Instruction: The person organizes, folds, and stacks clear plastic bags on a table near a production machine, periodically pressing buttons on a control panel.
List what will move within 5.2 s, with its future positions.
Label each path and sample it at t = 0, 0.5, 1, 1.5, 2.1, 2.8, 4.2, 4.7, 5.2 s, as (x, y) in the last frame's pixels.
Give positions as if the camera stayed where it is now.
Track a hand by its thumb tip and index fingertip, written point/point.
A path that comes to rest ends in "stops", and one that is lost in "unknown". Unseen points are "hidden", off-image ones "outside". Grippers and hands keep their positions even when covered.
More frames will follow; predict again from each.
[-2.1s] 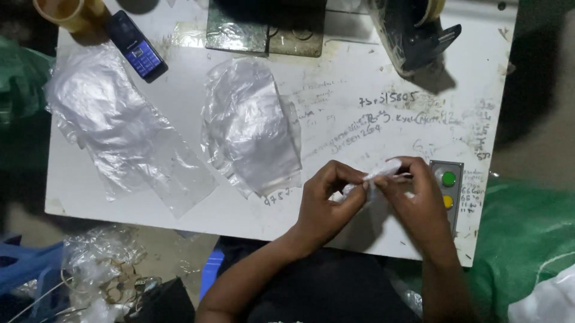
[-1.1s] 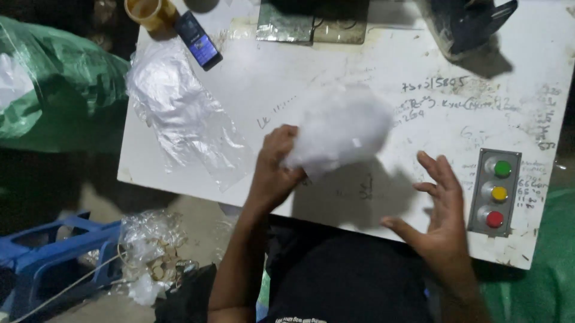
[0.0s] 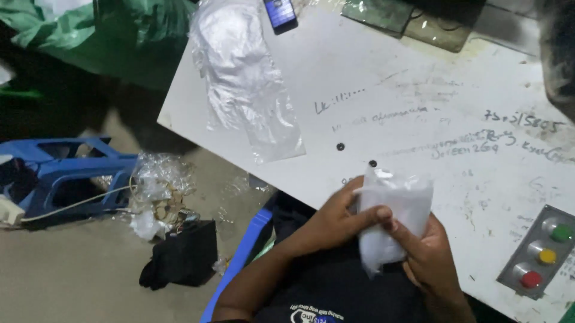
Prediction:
stack of clear plastic bags: (395, 215) (424, 189) (376, 184) (389, 179) (420, 169) (424, 175) (395, 200) (395, 204) (424, 164)
single clear plastic bag: (274, 124) (279, 124) (333, 154) (387, 178) (412, 164) (433, 184) (396, 199) (396, 203) (423, 164)
left hand: (384, 207)/(384, 183) (293, 144)/(281, 145) (357, 177)/(361, 172) (384, 168)/(382, 172) (418, 188)/(416, 186) (451, 235)/(452, 224) (388, 187)/(383, 181) (375, 176)/(378, 178) (385, 173)/(378, 162)
right hand: (391, 220)/(392, 201) (420, 190)/(423, 171) (376, 189)/(376, 180) (381, 203)/(379, 185) (410, 210)/(400, 193) (411, 216)/(398, 202) (395, 199)/(398, 191) (399, 191)/(397, 180) (552, 123)/(560, 112)

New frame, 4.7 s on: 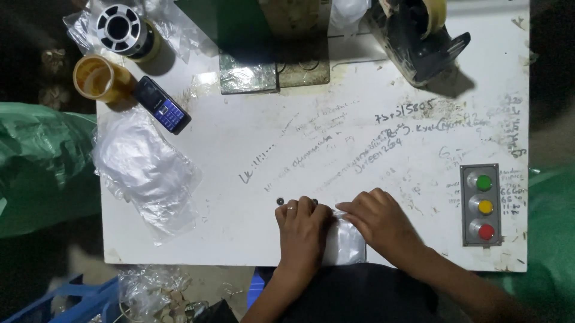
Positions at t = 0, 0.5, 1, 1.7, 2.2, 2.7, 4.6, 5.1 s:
stack of clear plastic bags: (343, 239) (326, 218) (318, 211) (344, 199) (354, 223) (360, 227) hidden hidden
single clear plastic bag: (343, 239) (326, 218) (318, 211) (344, 199) (354, 223) (360, 227) hidden hidden
piece of clear tape: hidden hidden (462, 45) (362, 211) (357, 212) hidden hidden hidden
left hand: (320, 214)/(323, 215) (313, 228)/(300, 227) (314, 222)/(306, 221) (348, 212)/(334, 192) (340, 216)/(327, 191) (345, 230)/(346, 219) (370, 207)/(372, 208) (384, 183)/(383, 186)
right hand: (345, 219)/(338, 209) (416, 122)/(417, 110) (468, 49)/(476, 70) (372, 207)/(367, 225) (364, 216)/(378, 233) (360, 232)/(361, 224) unknown

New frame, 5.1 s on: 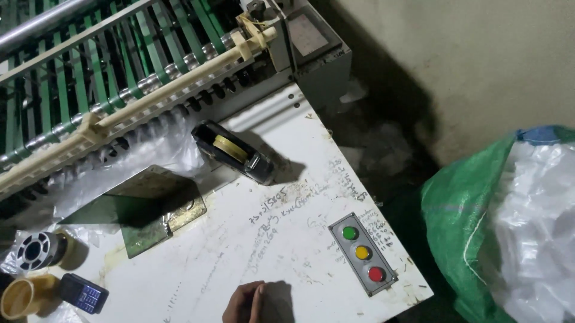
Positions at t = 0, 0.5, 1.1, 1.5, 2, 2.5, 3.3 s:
bunch of clear plastic bags: (85, 187) (85, 187) (64, 203) outside outside stops
bunch of clear plastic bags: (166, 148) (166, 148) (153, 152) (258, 182) (268, 240) outside outside
left hand: (263, 286)/(267, 287) (198, 298)/(205, 300) (75, 202)/(87, 215) (36, 239)/(44, 253) (157, 302)/(111, 304) outside outside

